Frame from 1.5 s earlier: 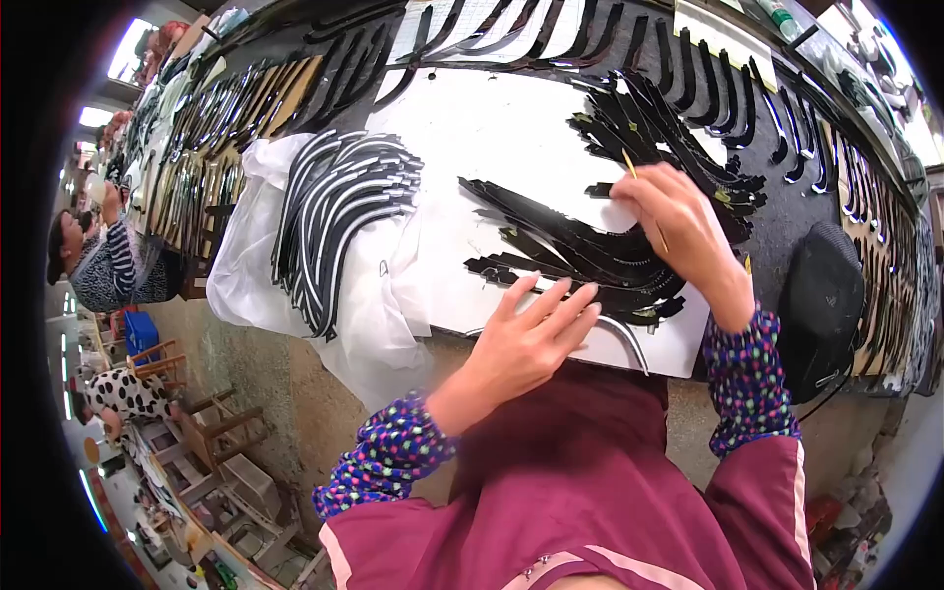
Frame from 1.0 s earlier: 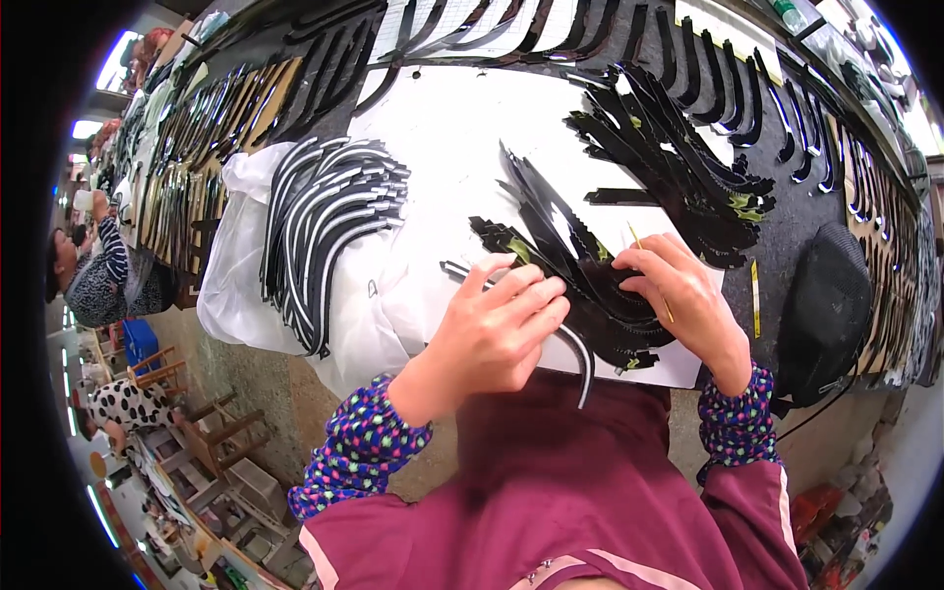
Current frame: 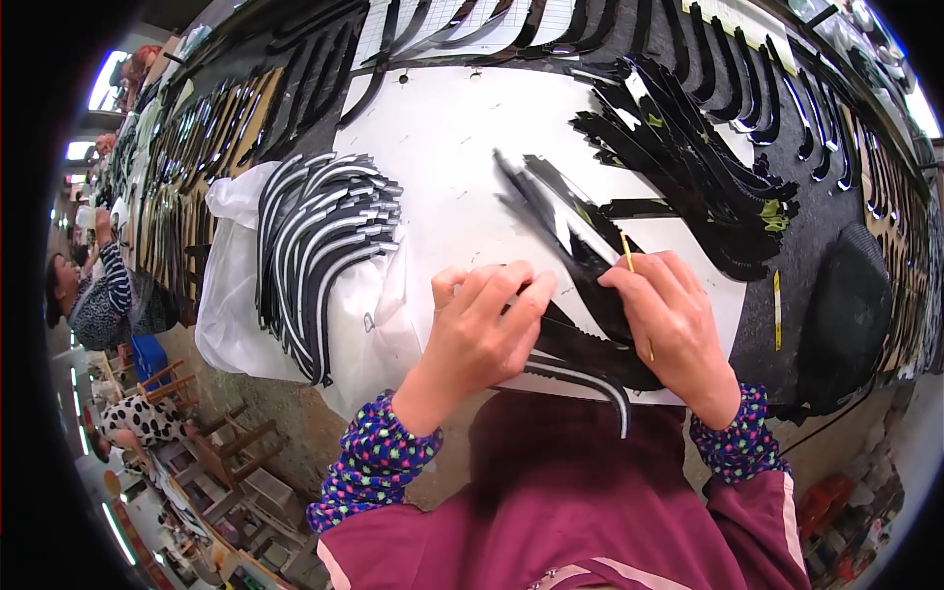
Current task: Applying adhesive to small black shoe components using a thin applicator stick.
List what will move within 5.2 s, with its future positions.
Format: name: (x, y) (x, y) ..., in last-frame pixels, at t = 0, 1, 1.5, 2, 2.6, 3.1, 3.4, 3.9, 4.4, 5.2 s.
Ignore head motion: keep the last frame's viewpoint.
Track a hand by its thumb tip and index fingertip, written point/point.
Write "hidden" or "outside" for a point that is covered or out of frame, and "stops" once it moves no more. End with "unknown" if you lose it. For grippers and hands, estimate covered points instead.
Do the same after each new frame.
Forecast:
thin yellow applicator stick: (637, 292) (630, 289) (602, 295) (791, 328) (816, 317) (608, 214) (601, 218) (598, 222) (598, 225) (600, 214)
flat yellow template strip: (777, 310) (777, 310) (777, 310) (769, 298) (791, 278) (551, 174) stops
bunch of curved black strips: (587, 336) (563, 330) (574, 336) (543, 324) stops
left hand: (533, 304)/(544, 277) (483, 270)/(490, 226) (529, 286)/(547, 256) (533, 291)/(533, 267) (547, 265)/(555, 204) (538, 270)/(545, 210) (542, 261)/(536, 209) (535, 252)/(541, 218) (520, 256)/(543, 216) (532, 249)/(539, 214)
right hand: (623, 292)/(616, 272) (607, 283)/(594, 265) (604, 335)/(591, 307) (773, 317)/(781, 308) (790, 297)/(795, 286) (579, 210)/(579, 182) (576, 216)/(575, 184) (577, 221)/(572, 186) (576, 219)/(570, 190) (583, 226)/(573, 190)

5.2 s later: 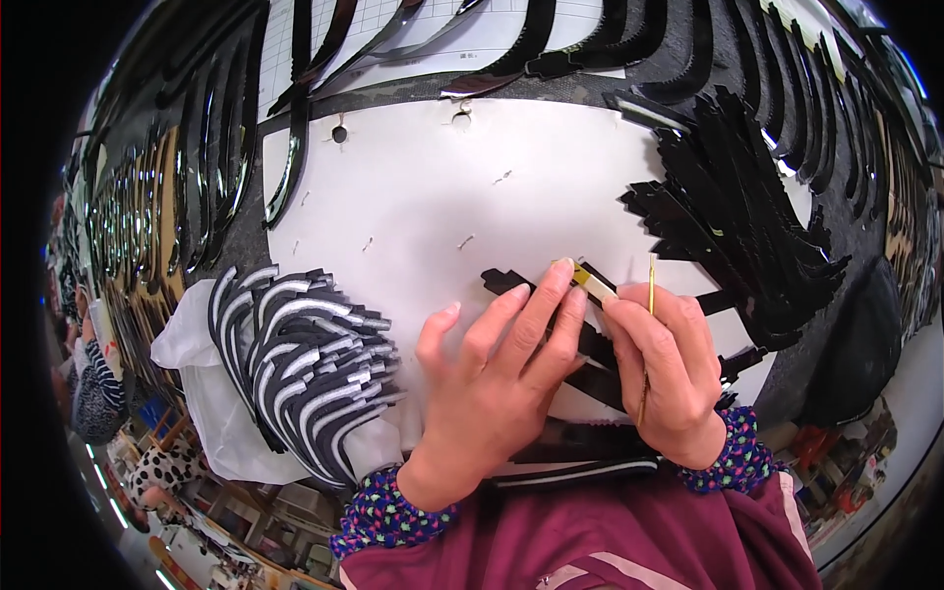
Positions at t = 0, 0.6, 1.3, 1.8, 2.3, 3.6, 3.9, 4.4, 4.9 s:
thin yellow applicator stick: (651, 317) (673, 318) (708, 361) (681, 286) (681, 296) (648, 307) (643, 305) (627, 357) (579, 360)
flat yellow template strip: (599, 289) (617, 306) (606, 308) (589, 288) (585, 278) (579, 314) (572, 307) (552, 354) (508, 360)
left hand: (564, 349)/(569, 303) (561, 343)/(587, 292) (548, 338)/(591, 287) (563, 332)/(595, 292) (568, 335)/(595, 294) (490, 356)/(480, 323) (487, 366)/(485, 322) (484, 371)/(488, 322) (493, 368)/(495, 325)
right hand: (624, 318)/(621, 293) (644, 331)/(650, 305) (658, 322)/(645, 270) (624, 266)/(609, 269) (613, 273)/(604, 271) (614, 298)/(622, 271) (613, 294)/(620, 271) (593, 330)/(602, 316) (555, 342)/(555, 333)

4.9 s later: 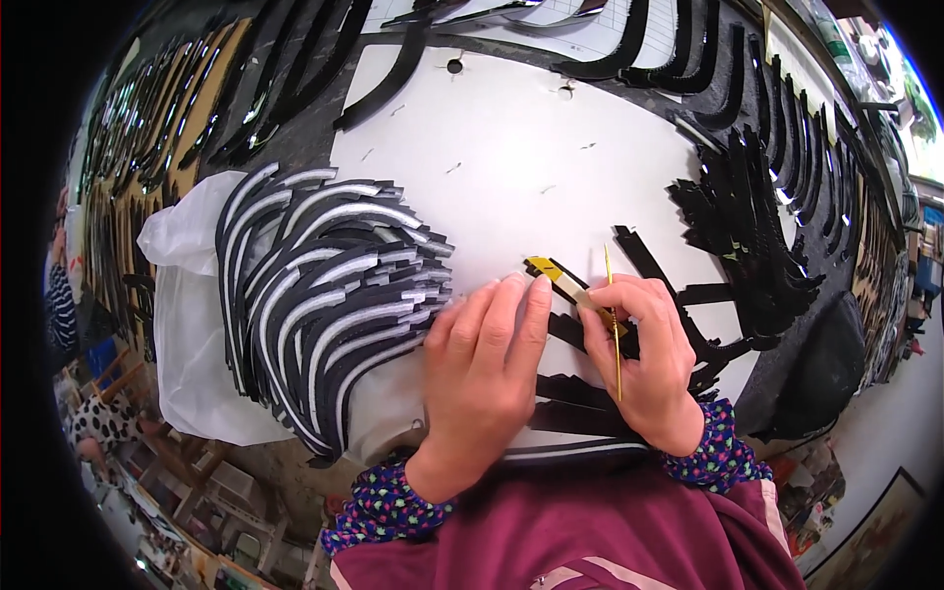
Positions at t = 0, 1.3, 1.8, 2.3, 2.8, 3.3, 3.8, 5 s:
left hand: (522, 328)/(538, 281) (532, 334)/(539, 303) stops

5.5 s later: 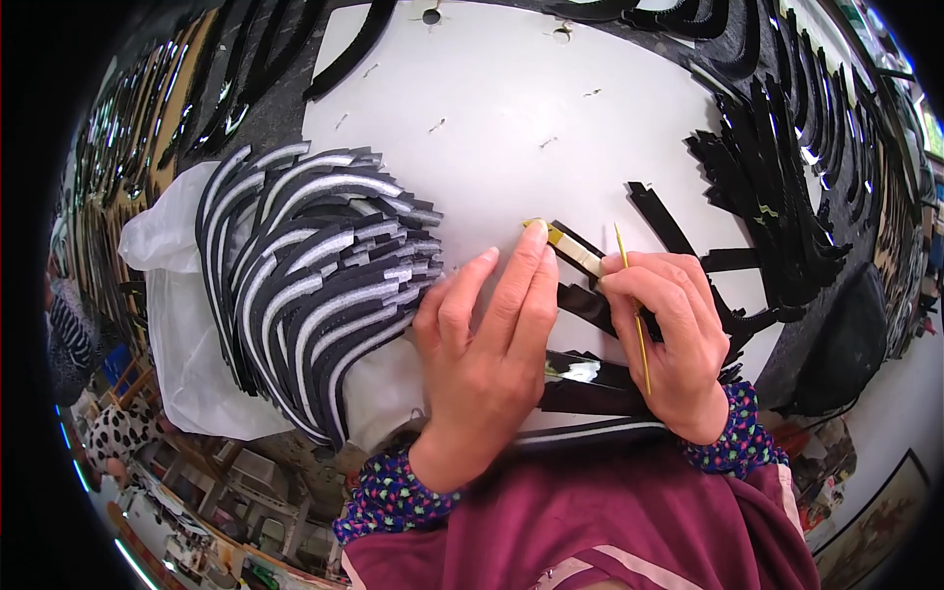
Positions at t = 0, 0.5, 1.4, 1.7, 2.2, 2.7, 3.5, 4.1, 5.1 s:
thin yellow applicator stick: (636, 310) (641, 297) (653, 271) (654, 262) (655, 273) (650, 268) (648, 266) (650, 261) (643, 269)
flat yellow template strip: (581, 257) (584, 259) (568, 240) (566, 234) (565, 234) (564, 232) (566, 232) hidden (577, 219)
left hand: (519, 304)/(544, 259) (515, 307)/(558, 255) (521, 308)/(559, 250) (531, 310)/(561, 253) (539, 312)/(562, 254) (540, 315)/(556, 256) (538, 315)/(557, 260) unknown

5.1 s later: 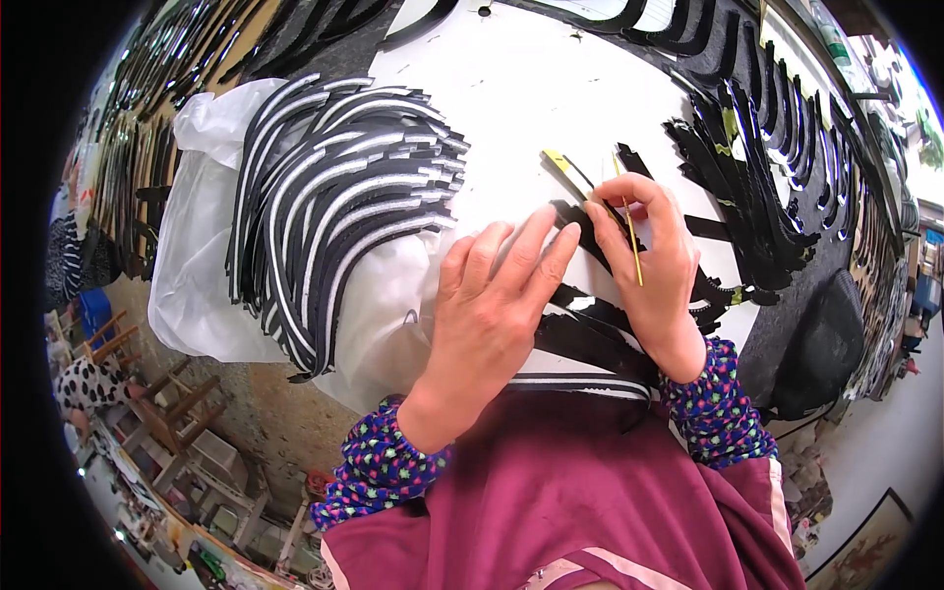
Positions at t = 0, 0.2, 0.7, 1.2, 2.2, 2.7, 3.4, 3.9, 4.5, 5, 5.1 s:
thin yellow applicator stick: (630, 224) (613, 233) (623, 226) (629, 216) (640, 283) (626, 291) (620, 296) (619, 293) (622, 302) stops
flat yellow template strip: (577, 178) (580, 180) (593, 176) (587, 188) (585, 254) (583, 251) (582, 251) (582, 251) (583, 252) (577, 248) (577, 247)
curved glossy black strip: (586, 181) (586, 181) (586, 181) (591, 170) (620, 197) stops
left hand: (514, 280)/(569, 228) (531, 282)/(568, 231) (561, 237)/(558, 188) (571, 227)/(567, 197) (530, 295)/(556, 248) (529, 292)/(554, 248) (524, 291)/(555, 248) (523, 292)/(556, 248) (515, 288)/(553, 240) (505, 290)/(582, 252) (507, 291)/(582, 252)
right hand: (596, 209)/(608, 189) (595, 211)/(603, 191) (607, 205)/(613, 185) (603, 199)/(615, 174) (606, 268)/(618, 252) (601, 284)/(606, 261) (601, 282)/(603, 263) (599, 284)/(604, 260) (602, 293)/(608, 268) stops

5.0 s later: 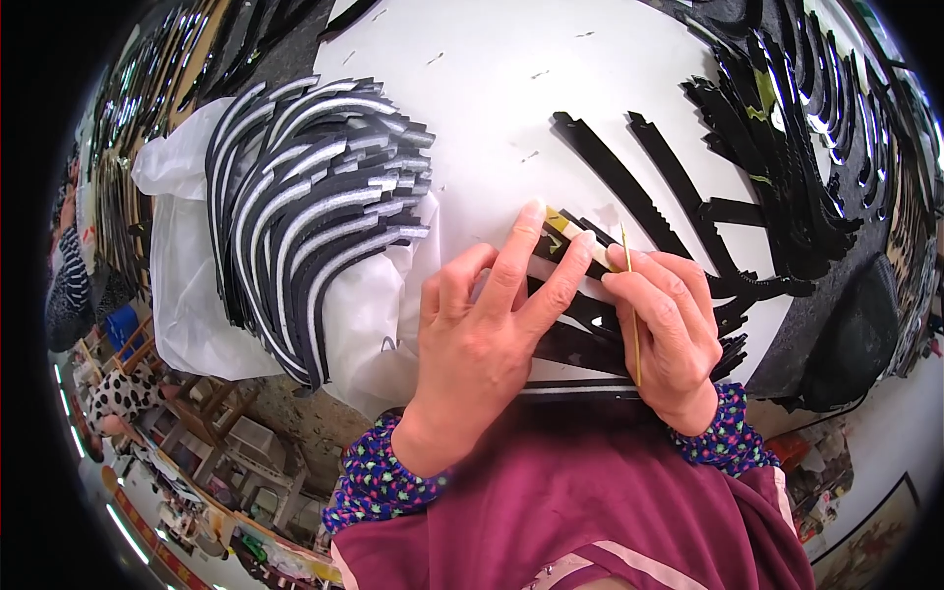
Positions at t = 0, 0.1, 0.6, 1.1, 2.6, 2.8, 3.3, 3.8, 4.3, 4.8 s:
thin yellow applicator stick: (633, 307) (636, 305) (654, 239) (651, 239) (622, 275) (614, 278) (718, 262) (695, 252) (670, 185) (658, 135)
flat yellow template strip: (578, 237) (578, 237) (577, 229) (579, 227) (568, 224) (565, 226) (664, 212) (639, 203) (625, 103) (624, 63)
curved glossy black strip: (597, 236) (597, 236) (597, 236) (597, 236) (597, 236) (597, 236) (625, 255) (622, 254) (608, 263) (620, 263)
left hand: (501, 287)/(583, 243) (503, 288)/(583, 243) (528, 296)/(579, 243) (514, 290)/(585, 247) (497, 288)/(534, 235) (499, 284)/(535, 232) (538, 200)/(525, 181) (570, 203)/(550, 194) (606, 229)/(582, 161) (531, 240)/(552, 215)
right hand: (611, 285)/(616, 265) (616, 286)/(622, 262) (601, 224)/(585, 229) (594, 223)/(583, 228) (598, 249)/(597, 230) (598, 248)/(591, 236) (680, 239)/(690, 219) (661, 228)/(670, 208) (648, 147)/(657, 132) (649, 86)/(659, 62)

